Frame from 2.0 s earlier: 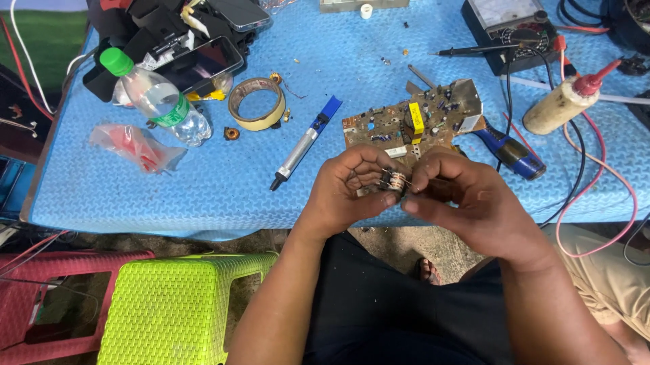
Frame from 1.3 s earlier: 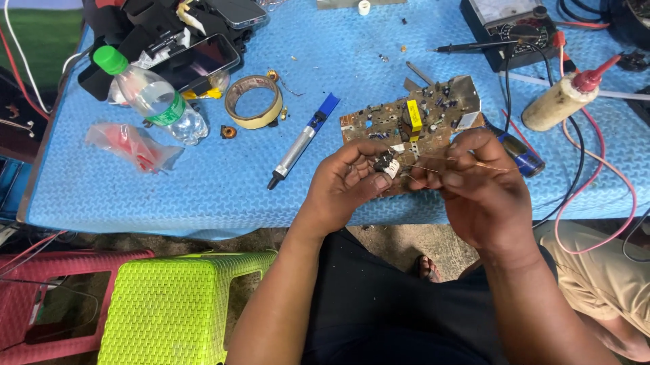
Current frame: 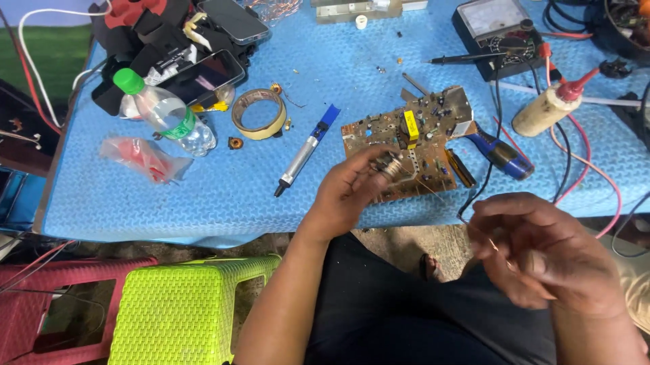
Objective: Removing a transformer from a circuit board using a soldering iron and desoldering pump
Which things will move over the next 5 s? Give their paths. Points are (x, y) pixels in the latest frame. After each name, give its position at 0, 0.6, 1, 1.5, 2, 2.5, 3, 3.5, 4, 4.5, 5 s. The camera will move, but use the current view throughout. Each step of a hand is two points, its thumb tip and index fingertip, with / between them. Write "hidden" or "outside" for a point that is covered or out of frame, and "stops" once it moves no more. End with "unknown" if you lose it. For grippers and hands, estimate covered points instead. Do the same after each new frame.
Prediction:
small black transformer with copper winding: (388, 165) (391, 164) (393, 164) (417, 179) (419, 180) (422, 182) (421, 184) (423, 187) (414, 175) (340, 136) (424, 181)
left hand: (382, 173)/(392, 145) (393, 180)/(402, 151) (389, 179)/(397, 145) (416, 190)/(422, 157) (419, 193)/(422, 165) (416, 191)/(425, 161) (418, 194)/(426, 164) (422, 193)/(426, 165) (410, 188)/(410, 157) (339, 149)/(346, 135) (419, 196)/(415, 167)
right hand: (527, 265)/(477, 215) (431, 207)/(433, 164) (444, 183)/(444, 173) (463, 188)/(476, 182) (450, 180)/(447, 168) (446, 177)/(446, 165) (441, 180)/(443, 174) (439, 180)/(449, 180) (433, 202)/(432, 172) (513, 203)/(509, 211) (482, 235)/(456, 164)

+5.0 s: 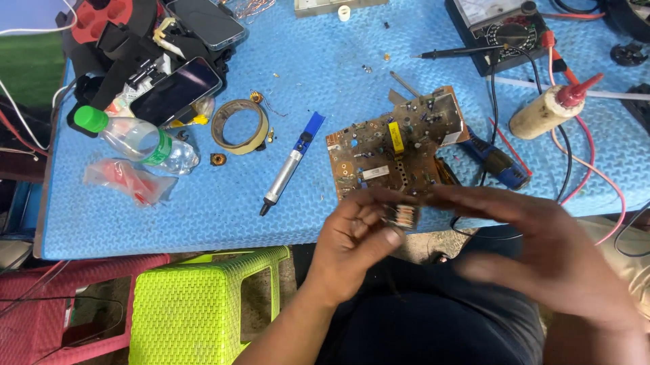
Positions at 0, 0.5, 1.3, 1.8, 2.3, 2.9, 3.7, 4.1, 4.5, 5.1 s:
small black transformer with copper winding: (402, 215) (395, 198) (407, 206) (390, 214) (330, 206) (396, 230) (403, 226) (410, 228) (419, 229) (471, 224)
left hand: (396, 233)/(394, 199) (394, 218)/(384, 186) (401, 222)/(401, 190) (407, 233)/(404, 202) (345, 220)/(343, 189) (401, 257)/(394, 212) (406, 249)/(381, 204) (405, 249)/(402, 212) (404, 235)/(400, 224) (113, 222)/(149, 216)
right hand: (463, 272)/(438, 192) (432, 210)/(432, 200) (422, 221)/(417, 190) (442, 241)/(440, 234) (596, 263)/(591, 240) (435, 230)/(432, 221) (418, 242)/(414, 213) (419, 247)/(406, 215) (416, 248)/(409, 217) (467, 238)/(465, 217)

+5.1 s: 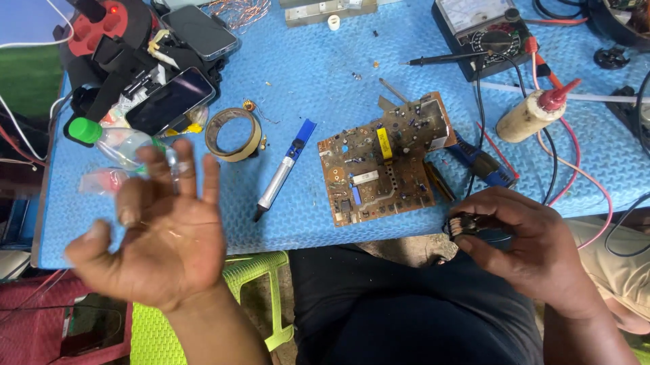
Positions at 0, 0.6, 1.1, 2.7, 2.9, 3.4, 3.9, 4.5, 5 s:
small black transformer with copper winding: (462, 225) (447, 226) (420, 223) (354, 211) (335, 198) (412, 239) (416, 241) (424, 237) (432, 229)
left hand: (109, 227)/(144, 221) (410, 239)/(415, 227) (396, 228)/(401, 203) (368, 221)/(356, 197) (344, 210)/(338, 186) (417, 253)/(414, 214) (425, 267)/(415, 223) (414, 259)/(403, 225) (378, 270)/(383, 266)
right hand: (459, 239)/(456, 218) (446, 246)/(444, 205) (420, 247)/(437, 211) (577, 294)/(550, 263) (640, 293)/(602, 281) (433, 265)/(429, 233) (434, 247)/(428, 230) (426, 256)/(411, 220) (440, 246)/(426, 213)

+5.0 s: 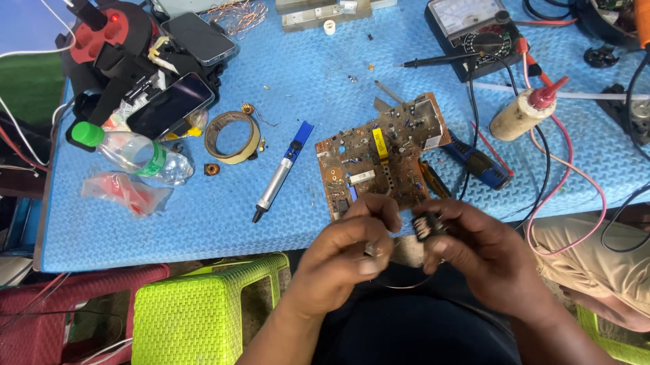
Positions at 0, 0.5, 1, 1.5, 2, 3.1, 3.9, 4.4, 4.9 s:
small black transformer with copper winding: (428, 226) (487, 208) (447, 275) (448, 248) (434, 255) (414, 242) (403, 254) (369, 284) (322, 243)
left hand: (374, 264)/(379, 260) (24, 308)/(75, 314) (376, 283)/(355, 223) (401, 257)/(408, 241) (410, 259)/(414, 251) (403, 268)/(414, 218) (415, 276)/(406, 239) (381, 307)/(370, 270) (343, 260)/(335, 228)
right hand: (435, 242)/(421, 211) (494, 229)/(485, 195) (453, 300)/(436, 256) (457, 275)/(452, 231) (437, 275)/(433, 236) (421, 260)/(430, 226) (434, 259)/(438, 252) (551, 280)/(548, 284) (548, 296)/(526, 230)

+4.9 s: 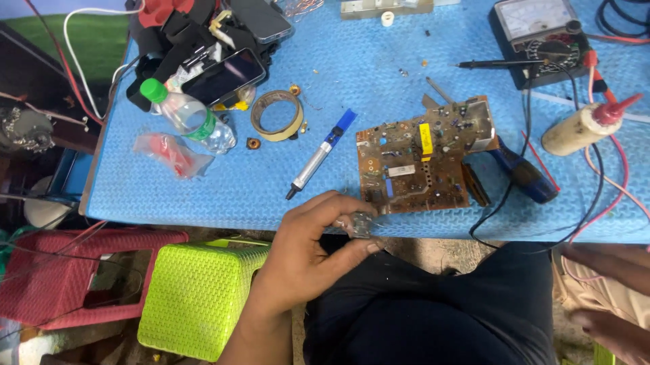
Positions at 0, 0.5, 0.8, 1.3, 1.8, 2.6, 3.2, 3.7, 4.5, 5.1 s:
small black transformer with copper winding: (360, 225) (401, 242) (419, 246) (417, 248) (434, 255) (478, 246) (473, 262) (470, 263) (453, 262) (445, 254)
left hand: (378, 244)/(374, 213) (415, 270)/(397, 230) (433, 272)/(418, 235) (433, 270)/(405, 244) (436, 284)/(418, 229) (168, 267)/(198, 276) (388, 269)/(378, 261) (437, 250)/(442, 249) (430, 258)/(431, 230) (445, 271)/(441, 246)
right hand: (581, 319)/(566, 248) (446, 259)/(445, 239) (440, 247)/(434, 236) (431, 290)/(419, 227) (432, 275)/(427, 239) (462, 263)/(465, 235) (457, 275)/(459, 244) (460, 279)/(460, 242) (440, 282)/(446, 239) (442, 257)/(442, 233)

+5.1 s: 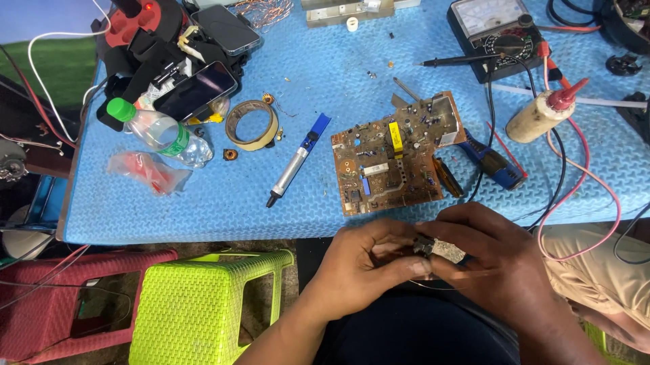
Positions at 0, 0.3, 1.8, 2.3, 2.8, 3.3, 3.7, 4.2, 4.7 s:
small black transformer with copper winding: (424, 246) (412, 238) (371, 223) (409, 238) (406, 245) (405, 239) (412, 258) (398, 262) (394, 254)
left hand: (423, 263)/(420, 240) (409, 250)/(404, 241) (373, 239)/(384, 206) (415, 254)/(417, 218) (413, 269)/(403, 228) (404, 255)/(409, 224) (401, 254)/(419, 248) (406, 276)/(405, 246) (408, 269)/(398, 235)
right hand: (422, 250)/(420, 226) (426, 255)/(426, 228) (585, 220)/(569, 182) (429, 285)/(433, 246) (426, 254)/(423, 243) (418, 266)/(431, 222) (424, 252)/(414, 232) (433, 255)/(439, 246) (408, 286)/(414, 263)

